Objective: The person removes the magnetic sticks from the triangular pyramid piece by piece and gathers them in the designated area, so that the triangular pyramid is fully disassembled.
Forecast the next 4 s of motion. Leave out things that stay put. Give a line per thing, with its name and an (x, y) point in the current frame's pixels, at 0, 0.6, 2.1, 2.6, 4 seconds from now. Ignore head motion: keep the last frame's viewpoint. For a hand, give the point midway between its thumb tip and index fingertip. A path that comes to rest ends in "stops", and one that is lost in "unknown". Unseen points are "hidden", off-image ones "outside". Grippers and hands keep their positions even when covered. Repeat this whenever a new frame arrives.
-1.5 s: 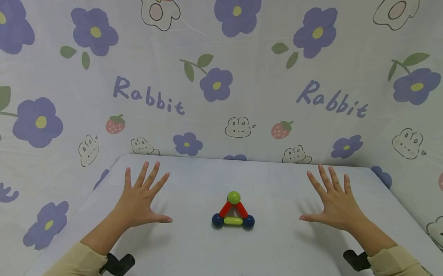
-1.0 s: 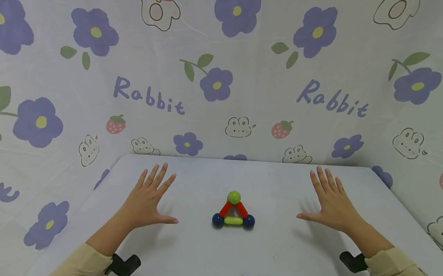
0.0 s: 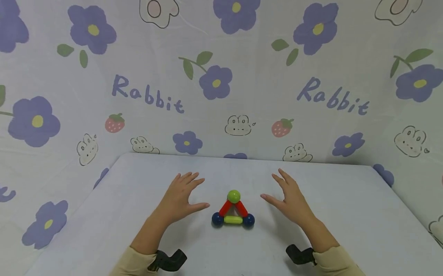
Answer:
green magnetic ball: (234, 196) (234, 196) (234, 197) (234, 196) (218, 189)
left hand: (212, 187) (232, 182) (241, 191) (240, 191) (225, 184)
right hand: (267, 181) (250, 186) (239, 197) (239, 198) (261, 197)

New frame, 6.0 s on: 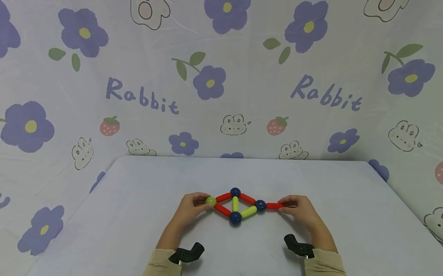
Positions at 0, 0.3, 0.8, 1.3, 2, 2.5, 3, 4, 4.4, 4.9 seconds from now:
red magnetic stick: (223, 209) (223, 212) (223, 212) (223, 212) (223, 212) (223, 212) (223, 211) (219, 208) (216, 213) (216, 223)
right hand: (277, 200) (277, 201) (276, 197) (264, 188) (241, 190) (228, 192) (223, 198) (219, 203) (219, 206) (219, 215)

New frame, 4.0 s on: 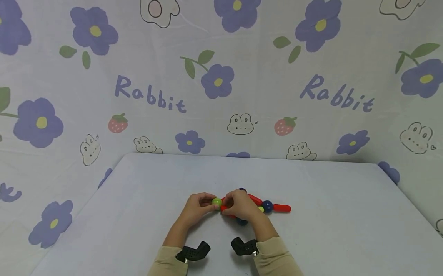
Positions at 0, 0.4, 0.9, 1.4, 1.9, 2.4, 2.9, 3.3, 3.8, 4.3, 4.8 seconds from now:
green magnetic ball: (217, 202) (217, 202) (217, 202) (217, 202) (217, 202) (217, 203) (217, 203) (217, 203) (217, 203) (216, 202) (207, 193)
red magnetic stick: (225, 209) (222, 213) (222, 223) (223, 225) (227, 225) stops
left hand: (222, 196) (222, 195) (222, 196) (222, 196) (222, 196) (222, 196) (222, 197) (222, 197) (223, 197) (221, 196) (212, 187)
right hand: (226, 203) (225, 206) (225, 215) (225, 216) (228, 194) (229, 195) (228, 193) (228, 193) (228, 194) (233, 201) (241, 212)

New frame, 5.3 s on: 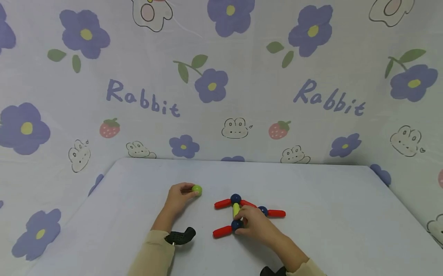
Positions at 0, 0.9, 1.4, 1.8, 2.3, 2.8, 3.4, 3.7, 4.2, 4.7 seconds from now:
green magnetic ball: (197, 190) (189, 178) stops
red magnetic stick: (222, 232) (222, 232) (222, 232) (222, 232) (224, 232) (223, 231) (222, 233) (215, 233) (205, 226) (184, 215)
left hand: (203, 184) (196, 174) (196, 174) (224, 205) (233, 223) (231, 223) (229, 224) (222, 224) (212, 219) (194, 208)

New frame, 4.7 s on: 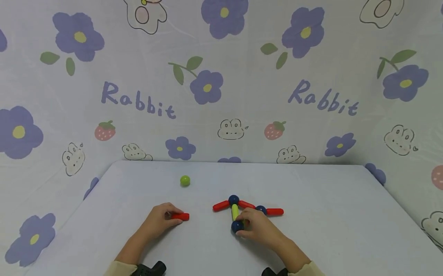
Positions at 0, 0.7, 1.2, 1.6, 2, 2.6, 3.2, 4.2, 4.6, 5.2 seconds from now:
red magnetic stick: (180, 217) (163, 203) (160, 195) (159, 191) stops
red magnetic stick: (221, 206) (221, 206) (221, 206) (221, 206) (221, 206) (221, 206) (221, 206) (224, 226) (229, 234) (229, 235)
magnetic stick frame with blue balls: (244, 212) (244, 212) (244, 212) (244, 212) (244, 212) (244, 212) (243, 215) (257, 234) (263, 237) (263, 237)
left hand: (190, 210) (171, 198) (169, 190) (167, 186) (168, 185) (174, 184) (219, 202) (227, 218) (231, 227) (232, 227)
right hand: (238, 219) (238, 219) (239, 219) (239, 219) (239, 220) (238, 213) (234, 197) (239, 219) (243, 229) (242, 228)

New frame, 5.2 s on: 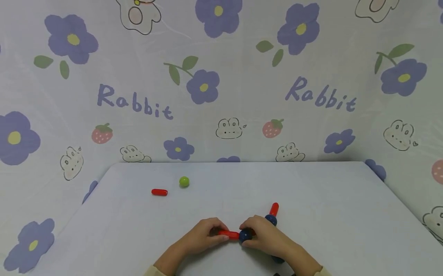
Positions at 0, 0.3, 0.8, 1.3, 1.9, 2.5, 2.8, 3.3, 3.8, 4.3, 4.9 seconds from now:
red magnetic stick: (229, 235) (229, 235) (229, 234) (203, 220) (181, 212) (154, 201) stops
left hand: (232, 226) (231, 226) (231, 225) (211, 214) (187, 204) (161, 192) stops
right hand: (243, 228) (243, 228) (242, 227) (246, 225) (246, 225) (245, 225) (245, 225) (245, 224) (245, 224) (271, 226) (267, 232)

